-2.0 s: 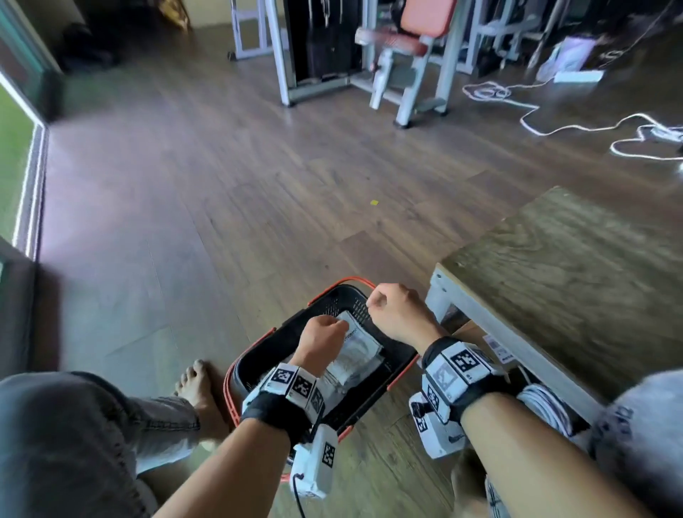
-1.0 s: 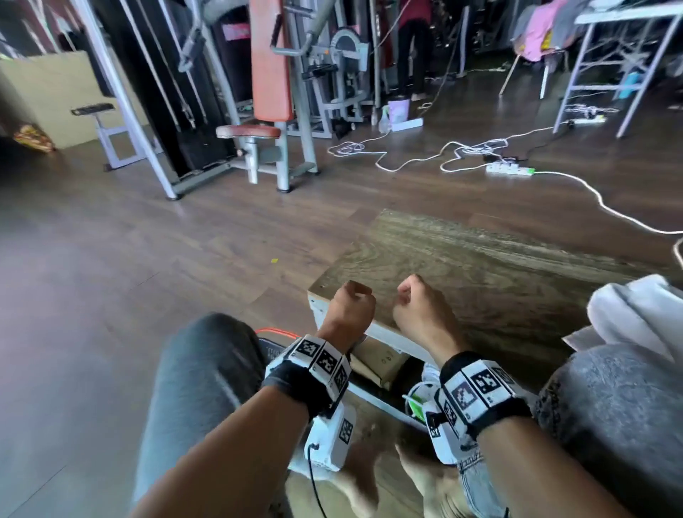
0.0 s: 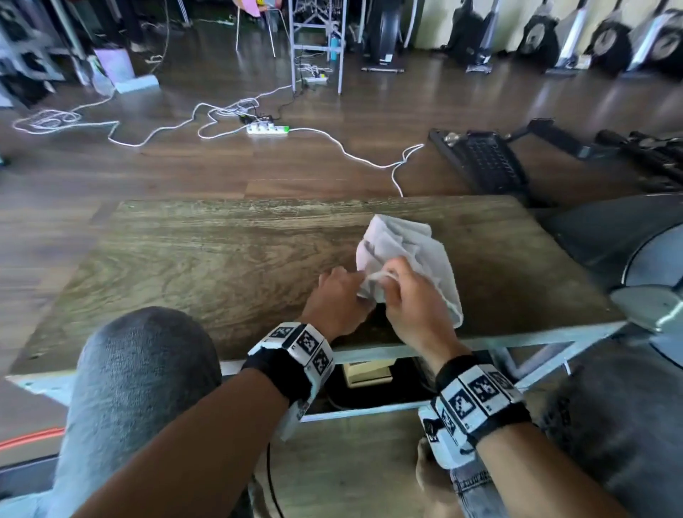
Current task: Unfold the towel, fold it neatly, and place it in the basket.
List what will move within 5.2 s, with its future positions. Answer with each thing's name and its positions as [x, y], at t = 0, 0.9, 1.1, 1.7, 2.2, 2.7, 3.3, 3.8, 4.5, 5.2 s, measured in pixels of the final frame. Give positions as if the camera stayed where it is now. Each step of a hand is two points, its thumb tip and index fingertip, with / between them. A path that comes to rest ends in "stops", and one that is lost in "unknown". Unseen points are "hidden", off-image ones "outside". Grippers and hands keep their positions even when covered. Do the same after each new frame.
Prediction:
white towel with checkered stripe: [410, 262] [318, 277] [321, 304] [315, 315] [315, 272] [328, 307] [313, 304] [277, 394] [200, 362] [229, 368]
left hand: [374, 304]/[370, 297] [199, 182]/[213, 197] [202, 229]/[202, 213] [333, 282]/[327, 283] [233, 214]/[233, 218] [321, 243]/[319, 260] [283, 220]/[286, 246] [337, 284]/[338, 287] [174, 222]/[153, 239] [226, 312]/[219, 313]
right hand: [387, 274]/[383, 275] [396, 226]/[421, 213] [381, 311]/[406, 299] [339, 265]/[355, 266] [398, 241]/[399, 251] [362, 230]/[373, 246] [343, 245]/[352, 241] [344, 275]/[308, 256] [371, 208]/[373, 207] [328, 299]/[336, 313]

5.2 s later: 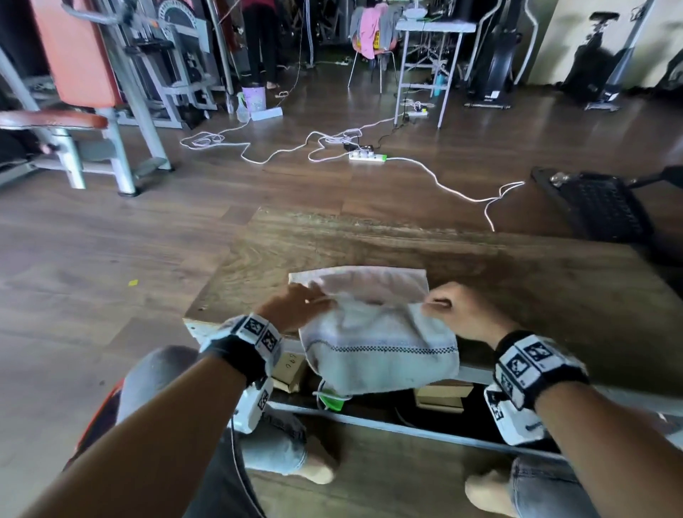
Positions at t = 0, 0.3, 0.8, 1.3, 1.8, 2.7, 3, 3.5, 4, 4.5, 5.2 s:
white towel with checkered stripe: [376, 329] [374, 333] [415, 155] [413, 168] [402, 222] [404, 339] [401, 308] [399, 294] [400, 298] [401, 295] [410, 255]
left hand: [338, 304]/[328, 304] [352, 303]/[341, 309] [360, 128]/[348, 132] [361, 126]/[367, 128] [339, 225]/[333, 235] [319, 318]/[318, 329] [337, 257]/[329, 269] [347, 227]/[345, 237] [351, 234]/[347, 233] [349, 240]/[348, 234] [337, 192]/[333, 191]
right hand: [422, 311]/[429, 323] [401, 311]/[420, 320] [483, 135]/[481, 145] [484, 143]/[484, 149] [468, 237]/[471, 245] [502, 342]/[497, 347] [478, 275]/[478, 284] [456, 242]/[456, 246] [452, 248]/[452, 248] [447, 254]/[449, 255] [493, 198]/[489, 196]

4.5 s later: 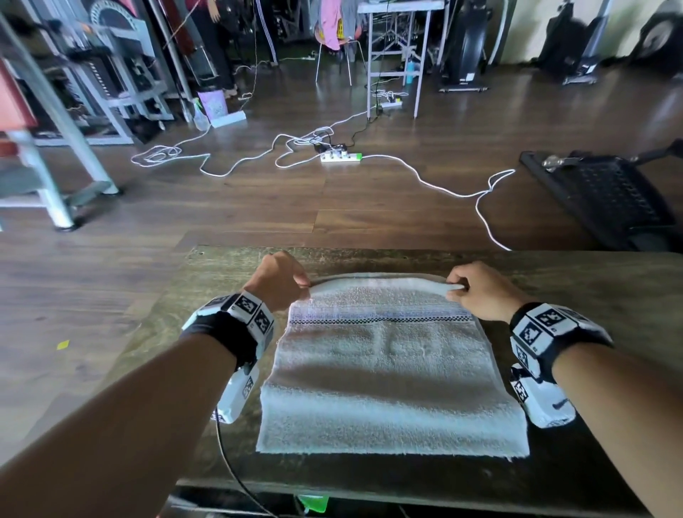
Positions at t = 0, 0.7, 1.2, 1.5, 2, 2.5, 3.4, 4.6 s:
white towel with checkered stripe: [388, 363] [394, 336] [400, 294] [394, 320] [384, 278] [378, 460] [372, 380] [373, 409]
left hand: [308, 291]/[308, 281] [266, 242]/[260, 241] [192, 183]/[184, 176] [206, 177]/[201, 165] [176, 236]/[169, 224] [237, 474]/[234, 469] [269, 322]/[267, 324] [305, 421]/[300, 427]
right hand: [447, 295]/[450, 298] [518, 231]/[513, 231] [624, 159]/[626, 143] [599, 175]/[605, 165] [604, 228]/[604, 227] [519, 460]/[519, 463] [475, 322]/[472, 326] [447, 414]/[453, 422]

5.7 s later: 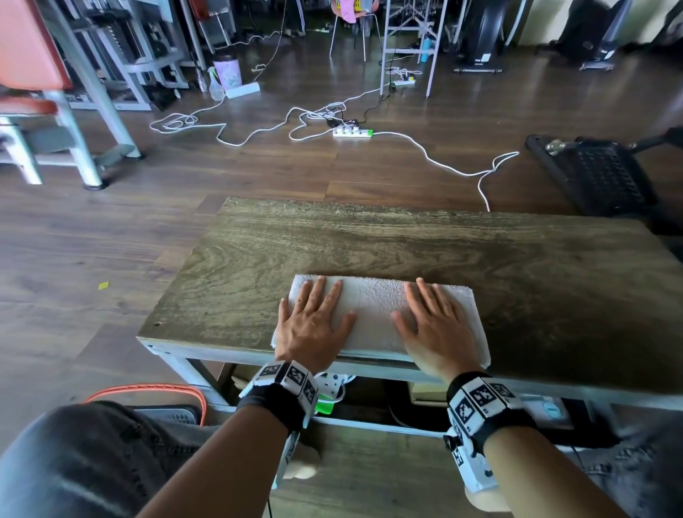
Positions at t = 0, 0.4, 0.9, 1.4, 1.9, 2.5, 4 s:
white towel with checkered stripe: [379, 317] [372, 318] [382, 325] [400, 302] [427, 312] [422, 306] [413, 307]
left hand: [354, 311]/[339, 277] [322, 311]/[309, 283] [323, 311]/[288, 298] [362, 257]/[359, 224] [434, 362]/[435, 313] [449, 336]/[455, 316] [408, 295]/[368, 270]
right hand: [398, 310]/[409, 281] [415, 314]/[430, 285] [425, 337]/[439, 302] [436, 309]/[442, 279] [469, 318]/[466, 303] [470, 300]/[467, 296] [443, 310]/[464, 289]

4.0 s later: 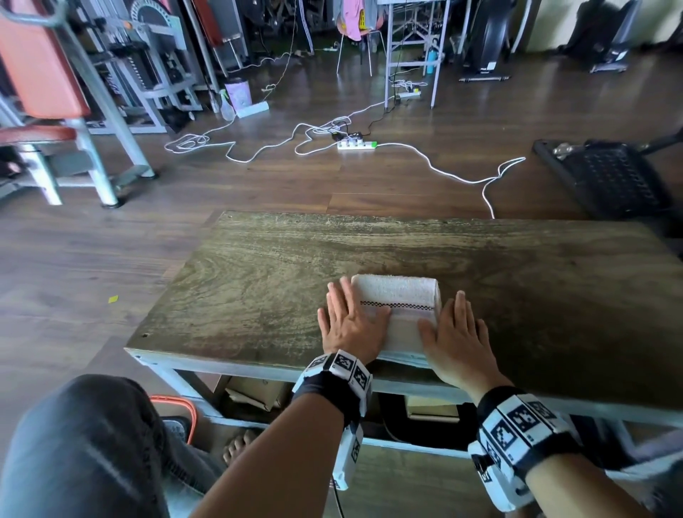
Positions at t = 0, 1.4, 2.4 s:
white towel with checkered stripe: [395, 316] outside outside
left hand: [388, 305]/[350, 280] outside outside
right hand: [424, 319]/[449, 297] outside outside

